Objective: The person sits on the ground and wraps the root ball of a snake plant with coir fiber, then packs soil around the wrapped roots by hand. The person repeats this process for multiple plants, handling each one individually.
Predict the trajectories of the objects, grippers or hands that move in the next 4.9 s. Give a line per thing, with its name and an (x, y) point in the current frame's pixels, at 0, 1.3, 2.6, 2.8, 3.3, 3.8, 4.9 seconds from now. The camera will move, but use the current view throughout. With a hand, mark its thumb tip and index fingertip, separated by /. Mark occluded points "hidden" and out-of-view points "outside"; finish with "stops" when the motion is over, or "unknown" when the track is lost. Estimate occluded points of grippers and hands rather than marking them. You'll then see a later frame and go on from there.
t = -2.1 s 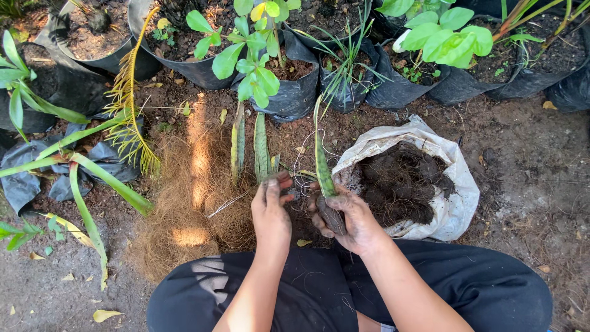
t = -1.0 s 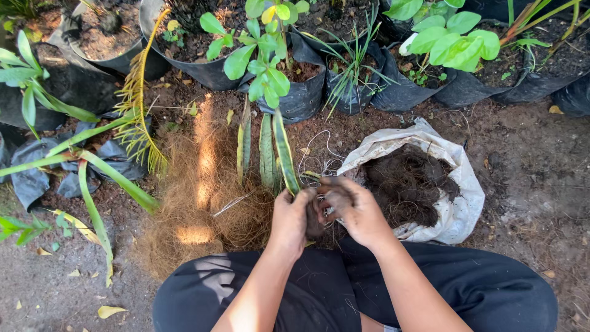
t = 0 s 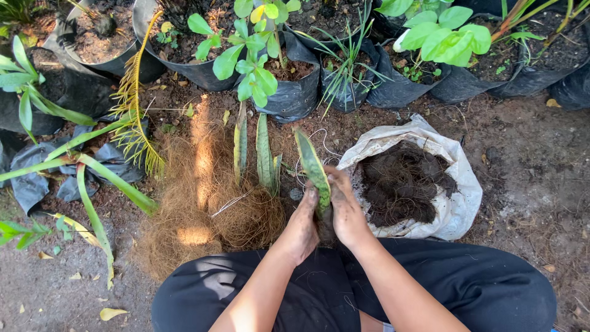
snake plant with soil root ball: (322, 192) (298, 182) (294, 177) (303, 181) (304, 182) (318, 179) (314, 174)
left hand: (315, 192)/(322, 178) (309, 197)/(307, 197) (302, 184)/(306, 176) (304, 192)/(314, 181) (316, 196)/(316, 190) (326, 202)/(306, 163) (323, 197)/(332, 192)
right hand: (335, 184)/(321, 170) (337, 181)/(332, 178) (336, 183)/(331, 178) (337, 183)/(333, 177) (386, 186)/(407, 160) (419, 170)/(413, 153) (365, 184)/(358, 171)

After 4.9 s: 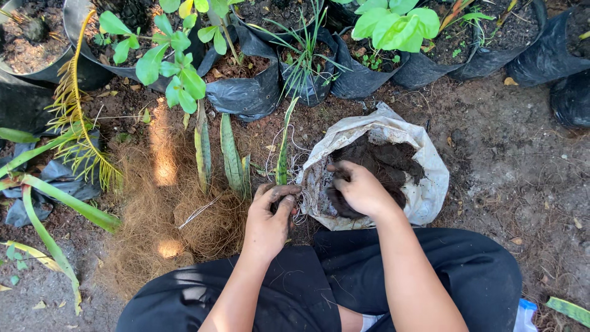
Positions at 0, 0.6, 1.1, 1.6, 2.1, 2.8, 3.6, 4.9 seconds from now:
snake plant with soil root ball: (281, 175) (290, 191) (243, 176) (268, 178) (271, 183) (286, 183) (303, 186) (266, 195)
left hand: (291, 199)/(300, 192) (316, 214)/(299, 194) (267, 183)/(269, 179) (289, 191)/(281, 186) (255, 180)/(269, 163) (272, 192)/(280, 183) (266, 200)/(247, 179) (285, 211)/(286, 193)
right hand: (335, 181)/(328, 169) (321, 209)/(306, 184) (324, 191)/(328, 179) (323, 168)/(307, 174) (322, 188)/(318, 175) (282, 213)/(293, 172) (307, 191)/(303, 191) (291, 221)/(300, 159)

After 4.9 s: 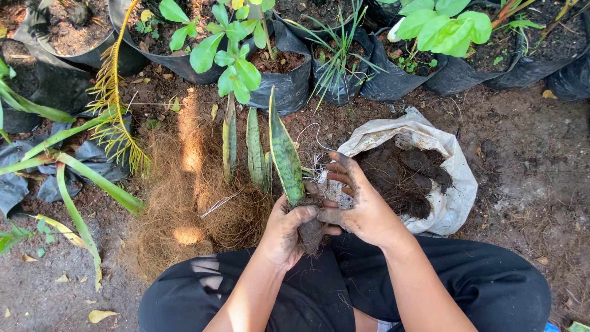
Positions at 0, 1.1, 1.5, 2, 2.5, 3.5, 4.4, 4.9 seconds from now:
snake plant with soil root ball: (295, 189) (328, 177) (308, 183) (311, 187) (299, 188) (316, 180) (297, 189) (320, 169)
left hand: (314, 207)/(314, 189) (282, 182)/(288, 158) (305, 195)/(312, 175) (322, 198)/(324, 193) (304, 191)/(315, 180) (283, 179)/(290, 166) (316, 202)/(314, 195) (289, 182)/(295, 169)
right hand: (317, 218)/(330, 156) (320, 208)/(315, 191) (318, 204)/(308, 181) (348, 194)/(347, 178) (367, 168)/(362, 162) (323, 189)/(314, 188) (349, 183)/(350, 168) (312, 193)/(313, 174)

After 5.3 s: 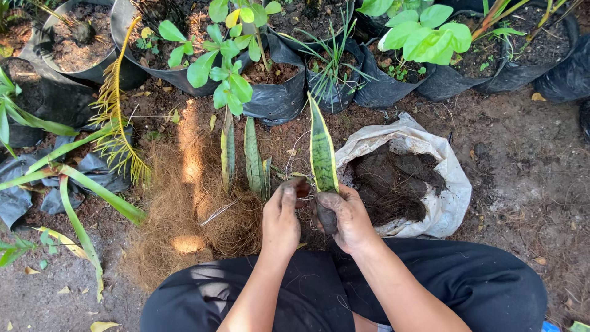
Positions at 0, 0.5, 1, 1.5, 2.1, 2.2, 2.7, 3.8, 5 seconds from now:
snake plant with soil root ball: (326, 183) (309, 195) (290, 182) (287, 184) (291, 181) (290, 181) (288, 182) (296, 186) (331, 188)
left hand: (289, 187)/(301, 181) (324, 207)/(324, 195) (287, 189)/(298, 184) (295, 189)/(299, 194) (303, 196)/(301, 181) (298, 196)/(299, 182) (286, 190)/(298, 185) (293, 198)/(299, 184) (286, 187)/(302, 179)
right hand: (322, 194)/(317, 195) (331, 192)/(340, 176) (337, 186)/(333, 180) (332, 190)/(327, 180) (302, 220)/(299, 185) (304, 220)/(296, 194) (304, 227)/(298, 194) (308, 212)/(302, 189) (325, 194)/(318, 197)

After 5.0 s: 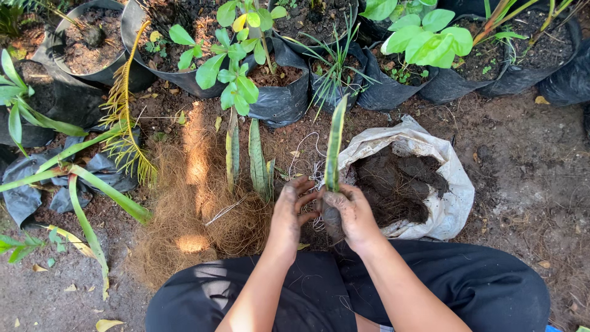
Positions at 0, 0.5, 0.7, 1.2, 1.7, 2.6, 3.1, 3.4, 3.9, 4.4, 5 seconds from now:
snake plant with soil root ball: (332, 186) (299, 186) (288, 185) (316, 179) (302, 192) (311, 187) (304, 194) (288, 189) (304, 178) (322, 184) (296, 186)
left hand: (288, 185)/(303, 177) (320, 202)/(316, 198) (305, 191)/(305, 185) (288, 184)/(296, 178) (298, 194)/(308, 182) (281, 181)/(287, 172) (314, 202)/(315, 184) (307, 195)/(305, 192) (284, 183)/(291, 175) (298, 189)/(305, 177) (308, 194)/(311, 189)
right hand: (326, 192)/(319, 195) (333, 188)/(328, 173) (312, 200)/(314, 176) (312, 197)/(314, 183) (314, 195)/(309, 185) (312, 195)/(308, 194) (320, 197)/(318, 177) (324, 190)/(324, 175) (301, 199)/(306, 185) (328, 187)/(316, 195) (316, 198)/(315, 183)

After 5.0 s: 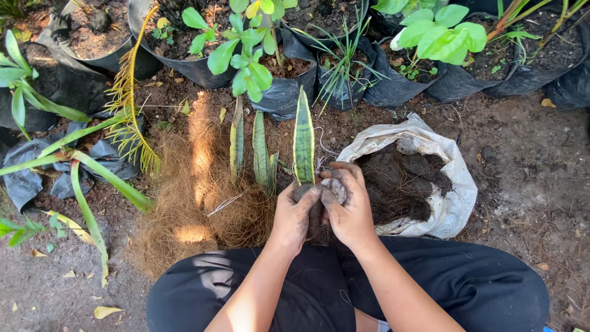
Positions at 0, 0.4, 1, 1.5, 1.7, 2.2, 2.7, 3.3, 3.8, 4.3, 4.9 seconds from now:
snake plant with soil root ball: (305, 180) (302, 176) (309, 177) (307, 177) (307, 175) (299, 179) (327, 176) (322, 184) (317, 188) (329, 190) (350, 189)
left hand: (318, 188)/(320, 183) (306, 185)/(311, 180) (323, 201)/(318, 184) (326, 204)/(323, 187) (309, 183)/(318, 181) (311, 190)/(311, 182) (294, 175)/(307, 164) (326, 191)/(315, 172) (329, 196)/(329, 195) (343, 201)/(334, 189) (361, 203)/(352, 190)
right hand: (325, 192)/(324, 178) (305, 234)/(313, 170) (305, 233)/(306, 183) (307, 233)/(306, 179) (306, 235)/(312, 182) (306, 237)/(313, 167) (313, 194)/(320, 174) (335, 188)/(319, 188) (333, 186)/(333, 174) (390, 172)/(396, 158) (412, 176)/(412, 163)

